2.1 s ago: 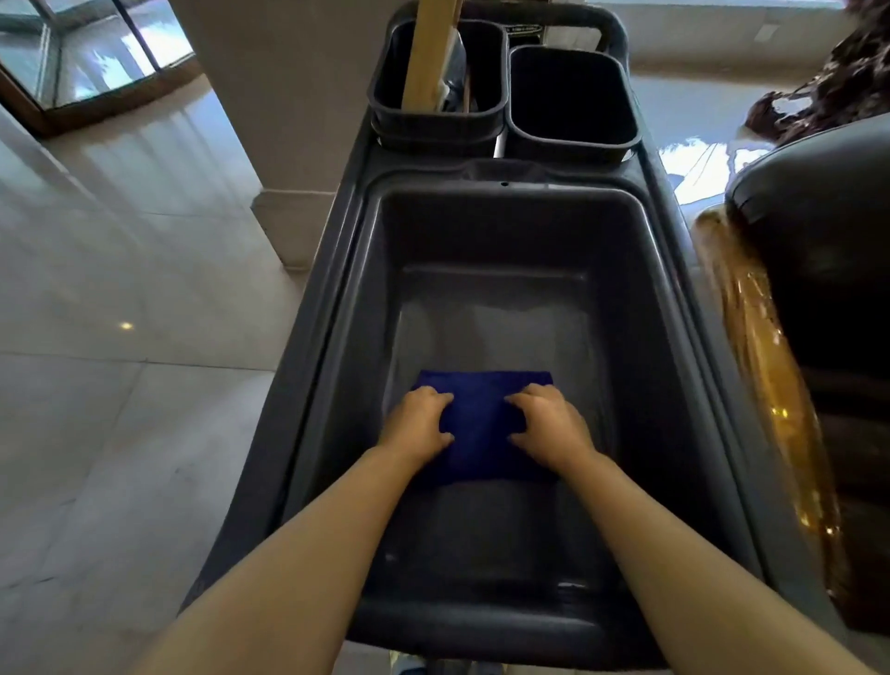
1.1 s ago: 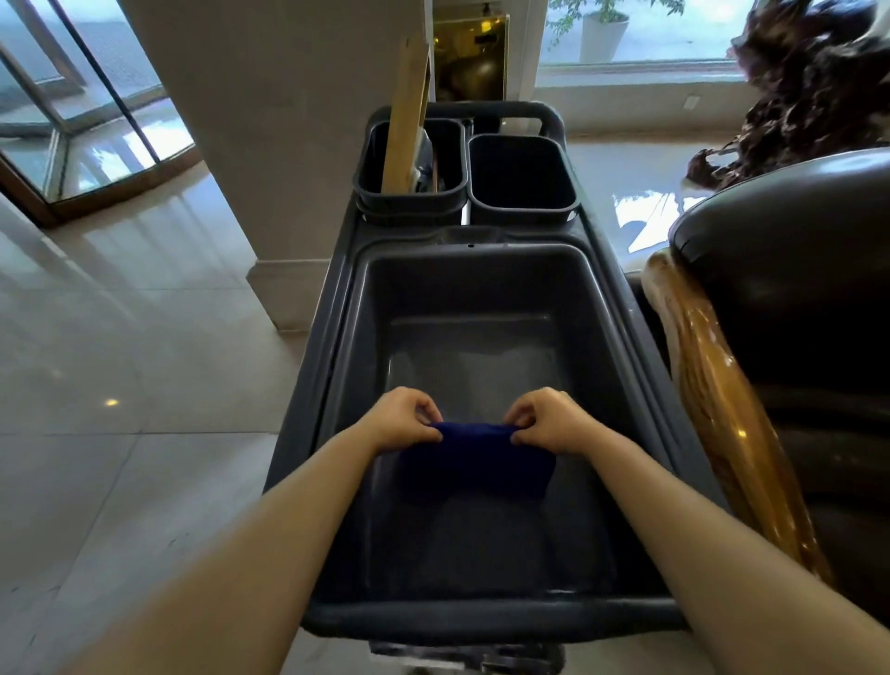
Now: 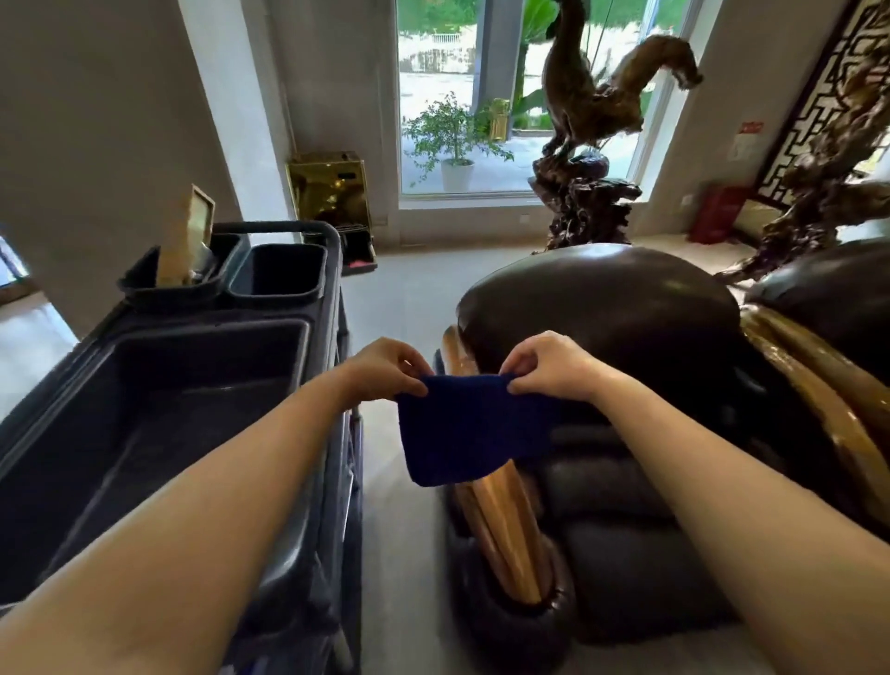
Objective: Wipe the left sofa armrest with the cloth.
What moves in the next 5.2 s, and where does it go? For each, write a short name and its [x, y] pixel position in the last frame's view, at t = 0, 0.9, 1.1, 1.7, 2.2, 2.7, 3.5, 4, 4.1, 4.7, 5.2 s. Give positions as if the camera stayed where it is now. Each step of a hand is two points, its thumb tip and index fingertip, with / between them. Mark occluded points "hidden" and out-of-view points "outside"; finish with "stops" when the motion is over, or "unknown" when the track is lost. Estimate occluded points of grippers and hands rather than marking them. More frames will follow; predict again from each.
blue cloth: [470, 425] [520, 447] [512, 436] [488, 432] [484, 427] [475, 398] [469, 377] [465, 373] [465, 375] [473, 386] [491, 355]
left hand: [421, 393]/[430, 384] [489, 438]/[494, 430] [484, 424]/[487, 417] [454, 399]/[449, 387] [478, 412]/[465, 396] [470, 380]/[461, 364] [465, 373]/[460, 353] [464, 366]/[459, 345] [462, 366]/[459, 348] [468, 375]/[471, 378] [475, 343]/[479, 343]
right hand: [509, 390]/[499, 378] [538, 436]/[533, 425] [527, 422]/[523, 412] [494, 396]/[493, 384] [482, 409]/[488, 389] [472, 382]/[479, 362] [475, 372]/[477, 353] [470, 365]/[471, 347] [472, 364]/[473, 348] [486, 379]/[479, 375] [504, 348]/[498, 346]

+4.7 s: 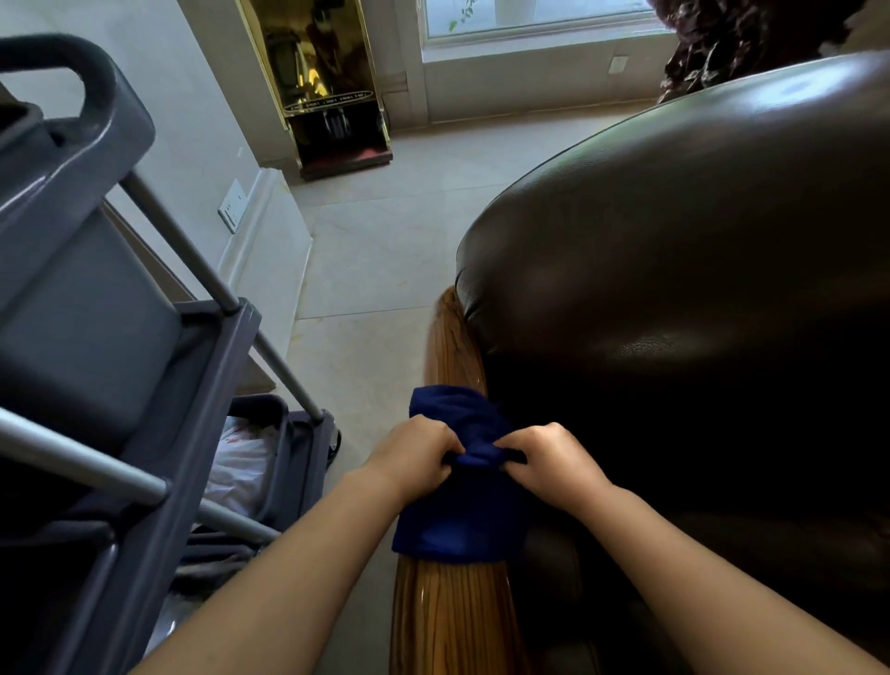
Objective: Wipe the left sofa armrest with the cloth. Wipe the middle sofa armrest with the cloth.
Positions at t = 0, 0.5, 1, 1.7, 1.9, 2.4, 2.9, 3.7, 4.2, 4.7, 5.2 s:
blue cloth: [464, 480] [498, 478] hidden hidden hidden hidden hidden outside outside outside outside
left hand: [451, 455]/[464, 454] [439, 439]/[459, 429] unknown
right hand: [500, 462]/[486, 442] [548, 448]/[528, 432] unknown

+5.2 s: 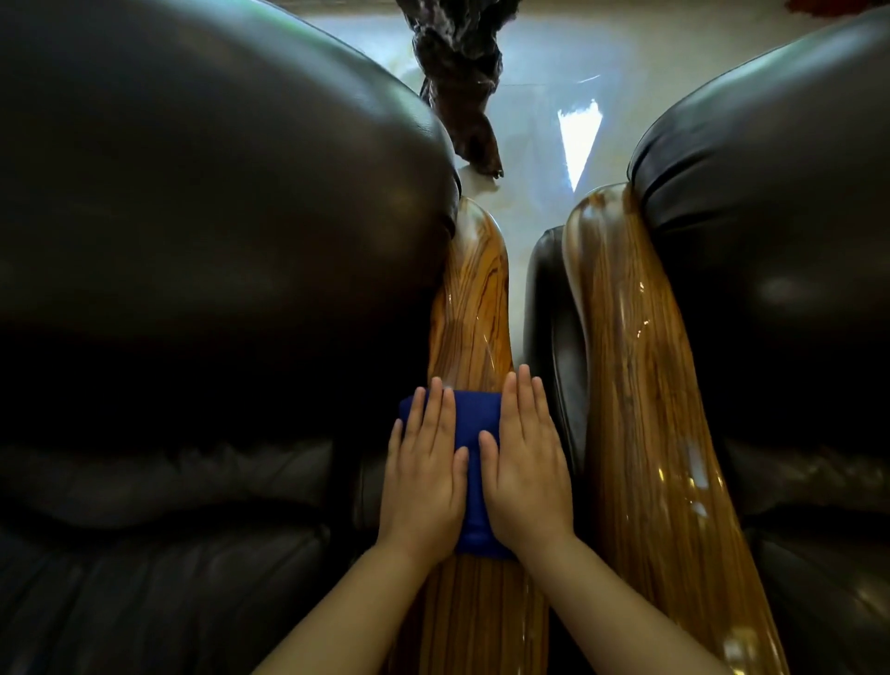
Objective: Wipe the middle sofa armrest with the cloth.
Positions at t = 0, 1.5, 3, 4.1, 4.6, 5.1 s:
blue cloth: [473, 470] [481, 347] [765, 649] [668, 402] [668, 382] [671, 375]
left hand: [461, 448]/[445, 389] [473, 332]/[477, 279] [704, 622]/[743, 608] [663, 364]/[629, 313] [662, 398]/[663, 332] [646, 372]/[661, 322]
right hand: [484, 430]/[515, 373] [489, 340]/[496, 289] [807, 637]/[777, 577] [682, 360]/[720, 318] [674, 390]/[685, 321] [700, 372]/[697, 331]

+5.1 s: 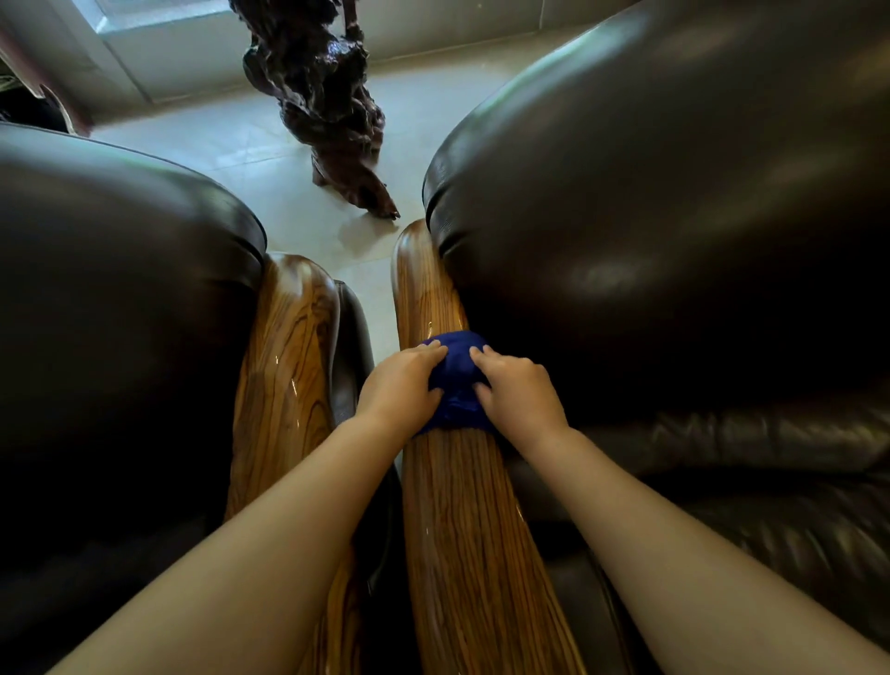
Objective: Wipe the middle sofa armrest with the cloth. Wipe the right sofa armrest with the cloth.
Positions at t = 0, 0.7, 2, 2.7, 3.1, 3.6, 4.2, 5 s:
blue cloth: [458, 381] [522, 528] hidden hidden hidden outside outside outside
left hand: [435, 383]/[443, 335] [488, 463]/[513, 457] unknown
right hand: [476, 375]/[472, 338] [606, 461]/[584, 446] unknown

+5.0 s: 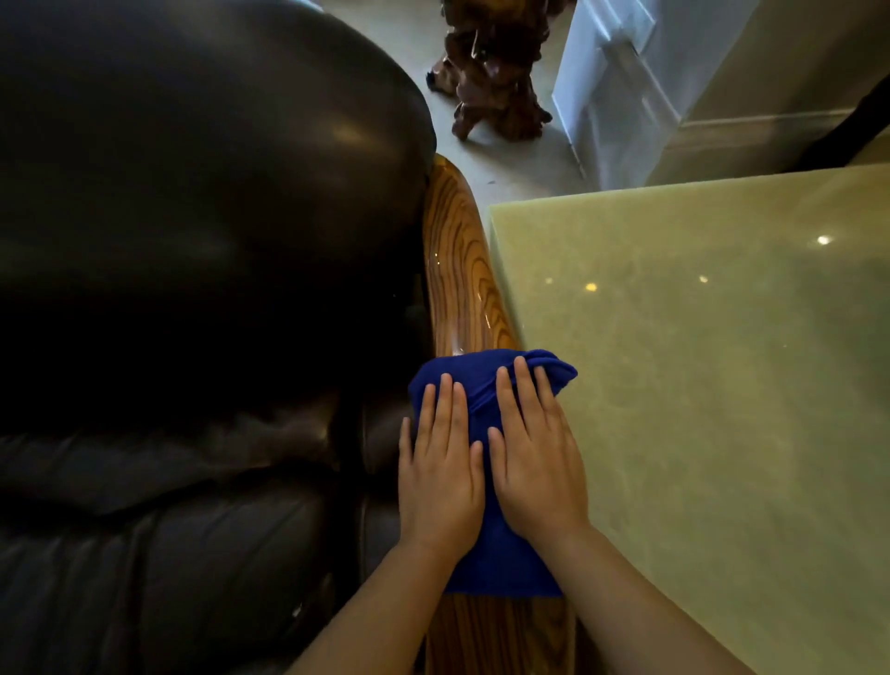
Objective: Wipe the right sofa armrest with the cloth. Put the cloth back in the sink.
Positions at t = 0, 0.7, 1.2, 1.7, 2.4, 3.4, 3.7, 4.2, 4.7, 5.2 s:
blue cloth: [487, 470] [468, 343] [474, 342] [476, 342] [477, 339] [533, 386] hidden hidden hidden hidden
left hand: [474, 441]/[450, 383] [449, 337]/[427, 283] [463, 296]/[441, 236] [471, 299]/[453, 247] [481, 296]/[452, 229] [462, 393]/[478, 346] unknown
right hand: [494, 425]/[508, 368] [487, 312]/[511, 264] [476, 311]/[489, 256] [477, 300]/[486, 244] [482, 299]/[486, 253] [569, 358]/[545, 344] unknown

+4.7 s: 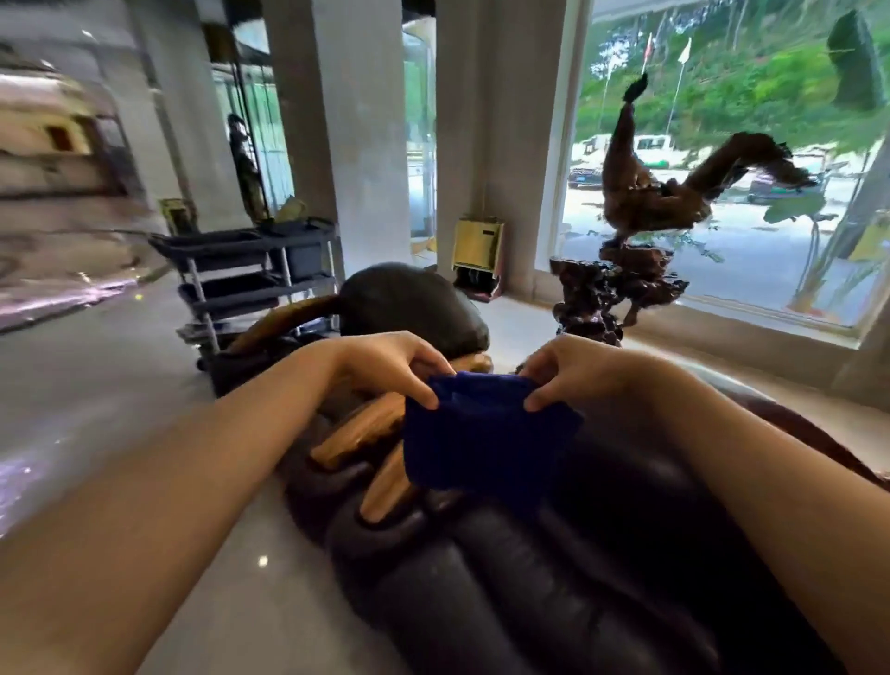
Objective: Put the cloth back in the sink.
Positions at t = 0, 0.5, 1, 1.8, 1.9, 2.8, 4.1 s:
blue cloth: [484, 434] [264, 376] [167, 319] [81, 264] [83, 262] [87, 210] [196, 228]
left hand: [435, 406]/[462, 390] [211, 357]/[237, 343] [121, 307]/[138, 297] [46, 253]/[57, 248] [49, 252]/[58, 247] [68, 202]/[77, 200] [191, 223]/[197, 223]
right hand: [529, 409]/[518, 403] [292, 344]/[285, 342] [185, 296]/[179, 296] [97, 250]/[90, 248] [97, 247]/[91, 246] [98, 202]/[93, 200] [201, 225]/[204, 226]

